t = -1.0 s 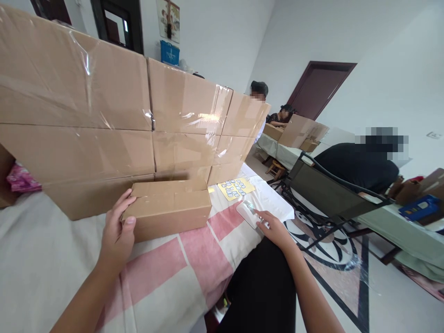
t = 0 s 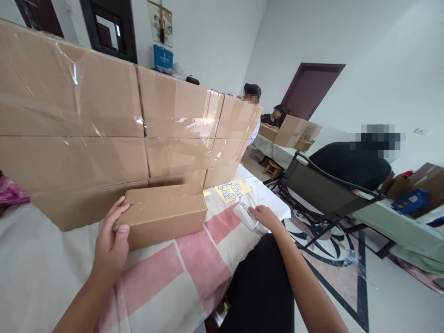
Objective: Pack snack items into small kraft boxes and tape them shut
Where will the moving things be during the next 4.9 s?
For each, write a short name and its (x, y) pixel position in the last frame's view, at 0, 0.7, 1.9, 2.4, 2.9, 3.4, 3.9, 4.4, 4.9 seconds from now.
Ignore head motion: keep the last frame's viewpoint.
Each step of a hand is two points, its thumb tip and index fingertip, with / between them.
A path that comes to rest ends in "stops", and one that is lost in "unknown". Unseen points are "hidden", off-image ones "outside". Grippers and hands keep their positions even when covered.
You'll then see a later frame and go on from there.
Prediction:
right hand: (249, 207)/(255, 217) (251, 205)/(254, 218) (254, 201)/(255, 213) (253, 207)/(255, 213) (250, 208)/(256, 214) (252, 208)/(257, 212) (252, 206)/(259, 211) stops

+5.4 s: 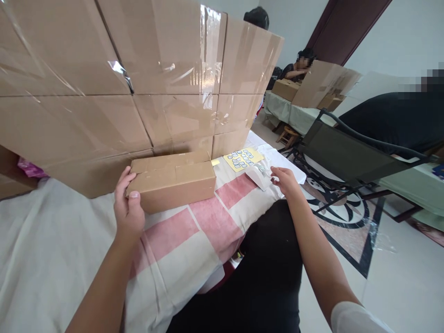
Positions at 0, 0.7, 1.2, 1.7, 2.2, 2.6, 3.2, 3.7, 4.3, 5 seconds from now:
right hand: (268, 167)/(274, 174) (266, 165)/(273, 173) (264, 166)/(273, 173) (264, 167)/(273, 174) (264, 166)/(273, 174) (264, 169)/(274, 175) (266, 172)/(276, 178) (265, 178)/(270, 178) (264, 179)/(269, 179) (267, 177)/(265, 180)

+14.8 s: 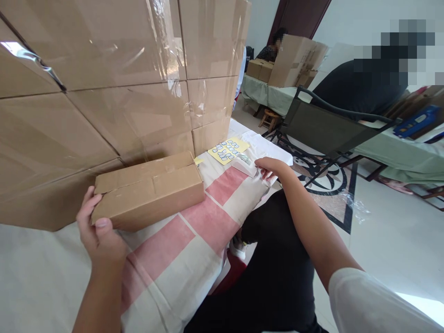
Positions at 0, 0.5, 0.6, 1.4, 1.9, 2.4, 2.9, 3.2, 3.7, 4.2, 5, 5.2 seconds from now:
small kraft cardboard box: (151, 191) (151, 191) (151, 191) (149, 191) (149, 193) (161, 194) (178, 195) (184, 193) (182, 181) (178, 185) (178, 190) (178, 191)
strip of clear tape: hidden hidden hidden hidden hidden (236, 158) (221, 160) (224, 155) (193, 135) (203, 144) (199, 158) (202, 157)
left hand: (109, 216)/(102, 193) (108, 218)/(101, 194) (109, 217)/(102, 194) (108, 216)/(102, 191) (112, 211)/(104, 192) (128, 215)/(113, 197) (149, 223)/(141, 210) (166, 219)/(161, 214) (205, 179)/(206, 163) (201, 182)/(202, 170) (202, 183)/(207, 171) (204, 185)/(207, 171)
right hand: (254, 169)/(257, 168) (254, 169)/(256, 168) (254, 169)/(257, 169) (255, 170)/(260, 174) (258, 173)/(261, 174) (235, 155)/(240, 156) (231, 161)/(220, 151) (237, 157)/(231, 153) (183, 111)/(193, 120) (202, 140)/(209, 145) (199, 152)/(201, 148) (200, 152)/(204, 149)

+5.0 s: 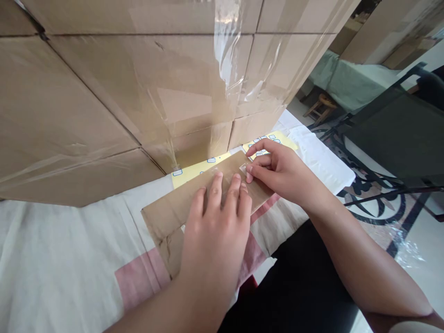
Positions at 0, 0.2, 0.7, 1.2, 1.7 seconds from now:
small kraft cardboard box: (205, 211) (204, 212) (205, 210) (207, 216) (208, 220)
left hand: (237, 210)/(246, 190) (239, 214)/(246, 190) (261, 241)/(256, 203) (265, 234)/(256, 201) (261, 232)/(258, 202)
right hand: (243, 166)/(247, 159) (245, 166)/(251, 161) (245, 169)/(253, 164) (247, 176)/(249, 166) (246, 174)/(249, 164)

